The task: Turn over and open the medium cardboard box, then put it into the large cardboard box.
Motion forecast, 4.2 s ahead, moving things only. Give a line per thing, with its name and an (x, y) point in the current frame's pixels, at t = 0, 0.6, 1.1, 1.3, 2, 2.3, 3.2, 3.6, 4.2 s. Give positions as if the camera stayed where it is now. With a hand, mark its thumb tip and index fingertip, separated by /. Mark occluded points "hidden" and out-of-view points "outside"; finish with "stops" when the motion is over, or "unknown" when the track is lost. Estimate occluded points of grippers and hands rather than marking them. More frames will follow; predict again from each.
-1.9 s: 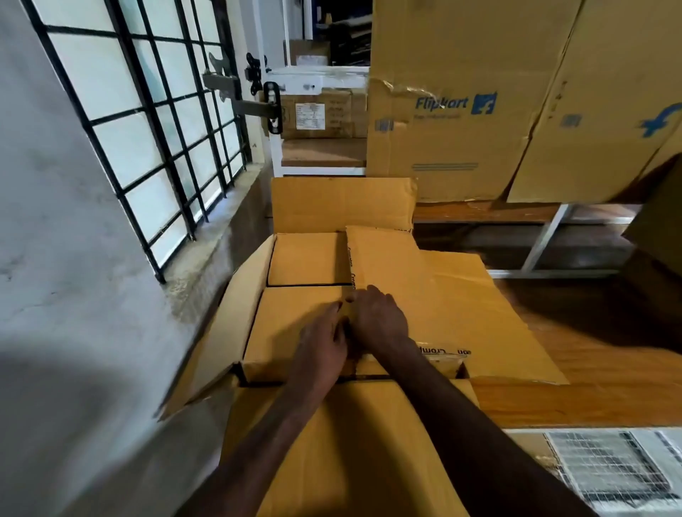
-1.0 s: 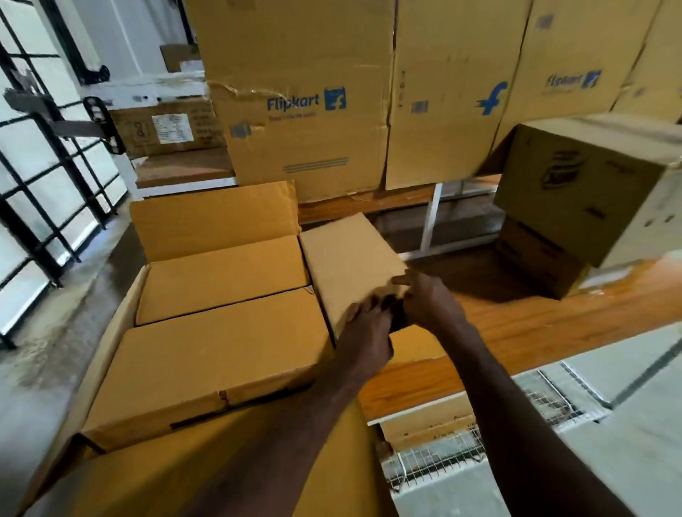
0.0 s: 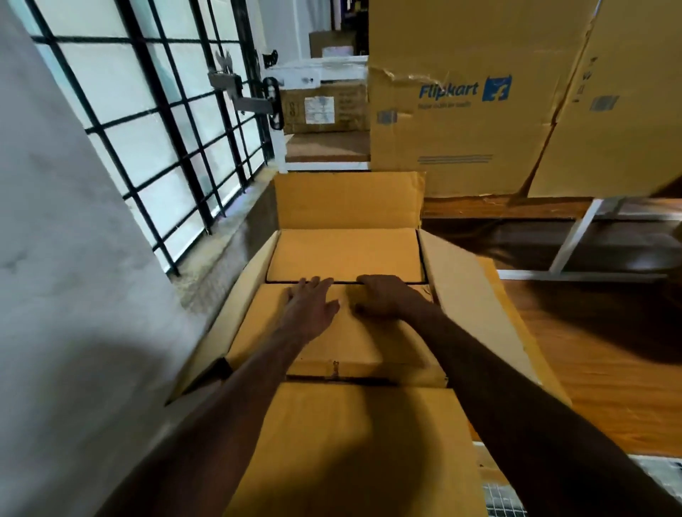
medium orange-brown cardboard box: (343, 307) (346, 310) (339, 328) (344, 325) (347, 321) (348, 317) (348, 317) (347, 317) (353, 334)
left hand: (340, 302)/(331, 278) (328, 272)/(314, 257) (303, 423)/(324, 395) (306, 481)/(318, 401) (316, 464)/(315, 388) (319, 350)/(316, 297) (317, 266)/(312, 256) (306, 221)/(305, 189) (301, 239)/(305, 202)
right hand: (352, 307)/(360, 278) (353, 269)/(351, 257) (354, 433)/(326, 391) (347, 497)/(327, 414) (333, 463)/(331, 403) (342, 368)/(344, 334) (368, 266)/(374, 255) (375, 218)/(377, 188) (376, 231)/(372, 198)

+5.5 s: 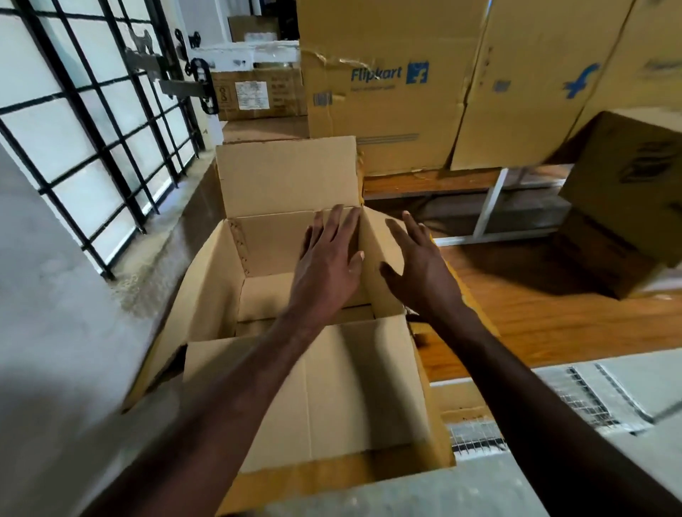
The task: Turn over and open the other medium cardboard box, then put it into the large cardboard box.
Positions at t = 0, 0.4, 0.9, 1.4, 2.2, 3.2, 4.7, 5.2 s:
medium tan 'Handle with care' box: (631, 181) (631, 181) (631, 181) (631, 181) outside (649, 177) (539, 267) (570, 218)
left hand: (363, 253)/(351, 203) (463, 261)/(457, 205) outside outside (652, 234)/(656, 241) (618, 240)/(618, 237) (516, 300)/(525, 301) (571, 206)/(535, 217)
right hand: (380, 266)/(393, 216) (503, 276)/(524, 226) outside outside outside outside (645, 302)/(622, 302) outside

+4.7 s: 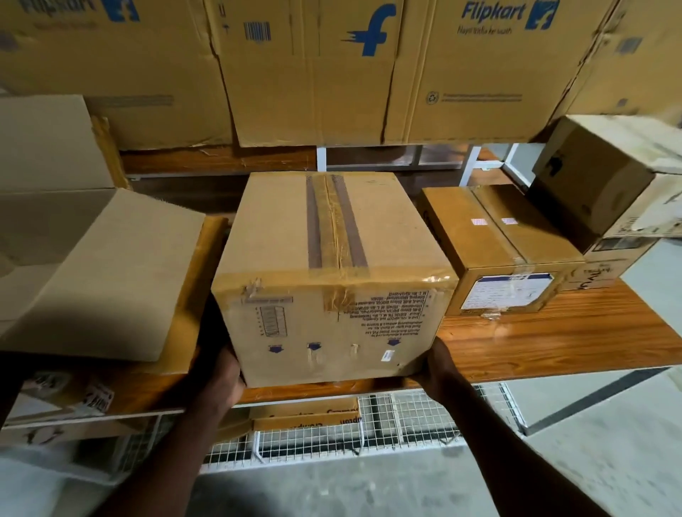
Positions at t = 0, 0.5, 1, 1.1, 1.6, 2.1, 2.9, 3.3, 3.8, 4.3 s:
medium tan 'Handle with care' box: (334, 275) (324, 223) (327, 245) (328, 243) (331, 241) (334, 269) (328, 258) (335, 284) (335, 280) (353, 266)
left hand: (237, 324)/(258, 324) (183, 218)/(206, 224) (251, 242)/(226, 233) (254, 249)/(222, 235) (271, 285)/(243, 281) (258, 265)/(233, 253) (261, 251)/(254, 262) (261, 279)/(255, 279) (244, 292)/(247, 290) (246, 268)/(255, 264)
right hand: (417, 331)/(400, 327) (453, 224)/(420, 233) (403, 245)/(417, 231) (400, 251)/(425, 226) (382, 282)/(415, 246) (402, 247)/(433, 210) (393, 244)/(391, 241) (411, 273)/(414, 261) (427, 282)/(424, 280) (463, 255)/(445, 263)

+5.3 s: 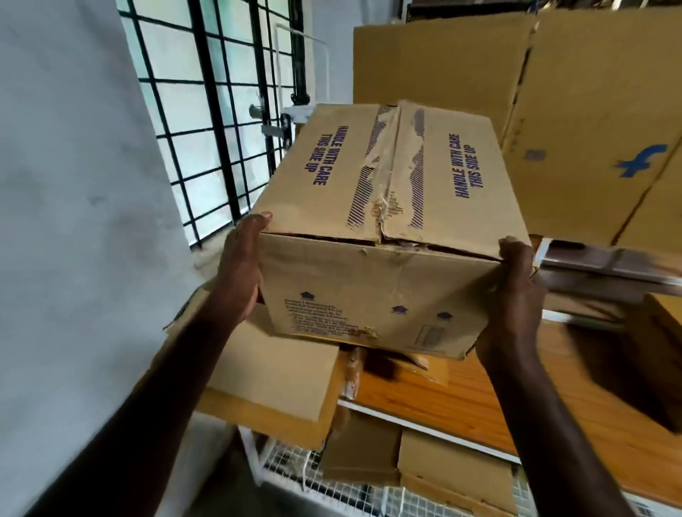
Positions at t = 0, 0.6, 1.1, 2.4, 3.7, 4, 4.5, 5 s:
medium tan 'Handle with care' box: (384, 229) (281, 187) (278, 211) (283, 260) (284, 267) (281, 267) (272, 259) (266, 251)
left hand: (266, 211)/(283, 216) (181, 169)/(204, 168) (207, 193)/(222, 197) (230, 263)/(233, 252) (194, 297)/(199, 290) (190, 277)/(199, 271) (251, 248)/(261, 236) (286, 223)/(292, 213)
right hand: (509, 243)/(488, 248) (365, 184)/(371, 190) (357, 217)/(346, 216) (334, 274)/(341, 275) (190, 290)/(196, 291) (186, 286)/(190, 280) (260, 253)/(266, 237) (288, 238)/(287, 225)

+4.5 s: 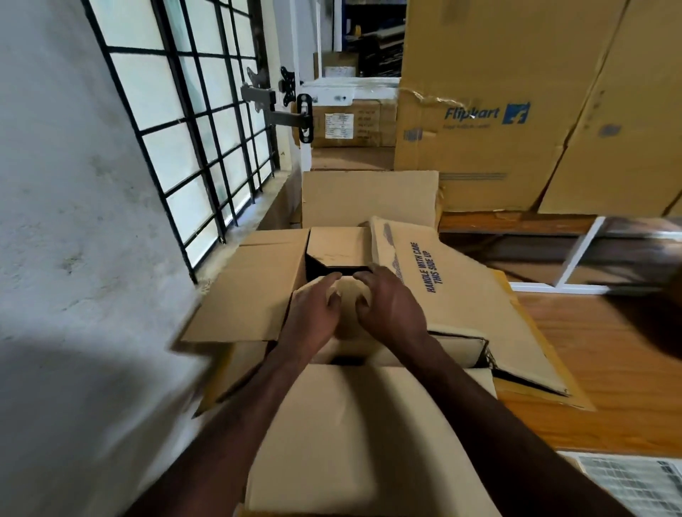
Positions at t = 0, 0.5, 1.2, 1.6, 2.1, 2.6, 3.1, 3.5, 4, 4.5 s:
medium tan 'Handle with care' box: (373, 304) (382, 298) (373, 302) (371, 305) (384, 300) (384, 299) (391, 331) (383, 330) (385, 323) (388, 315)
left hand: (337, 292)/(339, 271) (392, 253)/(388, 236) (539, 361)/(536, 324) (538, 363)/(530, 333) (420, 277)/(408, 256) (371, 278)/(348, 245) (408, 398)/(406, 366) (384, 411)/(380, 331) (387, 397)/(375, 324) (373, 294)/(369, 290)
right hand: (359, 299)/(355, 274) (412, 277)/(401, 257) (535, 342)/(530, 327) (514, 359)/(519, 335) (437, 289)/(441, 258) (410, 260)/(420, 250) (428, 364)/(419, 370) (411, 415)/(382, 339) (397, 403)/(382, 331) (405, 308)/(396, 287)

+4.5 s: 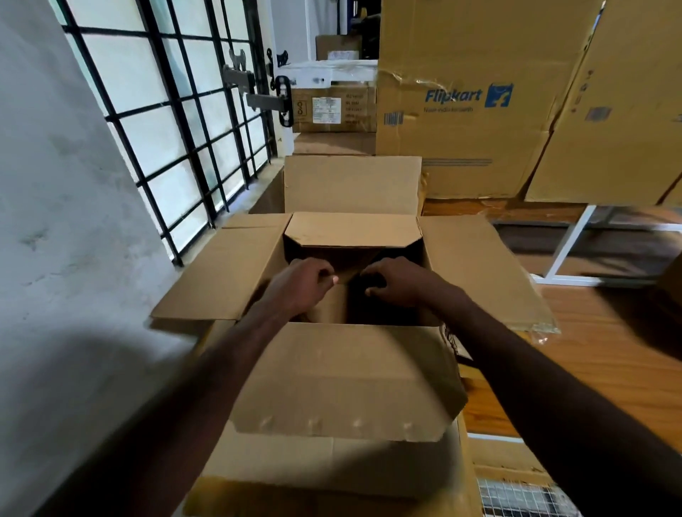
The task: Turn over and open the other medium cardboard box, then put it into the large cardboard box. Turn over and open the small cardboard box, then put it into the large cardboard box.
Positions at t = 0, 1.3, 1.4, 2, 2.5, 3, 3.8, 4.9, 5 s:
medium tan 'Handle with care' box: (352, 298) (348, 290) (347, 290) (346, 284) (340, 279) (345, 284) (346, 296) (344, 284) (344, 284)
left hand: (337, 278)/(336, 273) (332, 214)/(323, 184) (331, 214)/(324, 185) (338, 213)/(335, 181) (329, 234)/(326, 199) (301, 207)/(289, 192) (296, 195)/(294, 210) (342, 209)/(321, 173) (368, 215)/(349, 175)
right hand: (368, 292)/(362, 271) (378, 219)/(371, 182) (378, 218)/(372, 182) (379, 217)/(370, 185) (379, 240)/(375, 204) (385, 219)/(396, 186) (384, 217)/(398, 184) (387, 223)/(409, 186) (400, 224)/(425, 186)

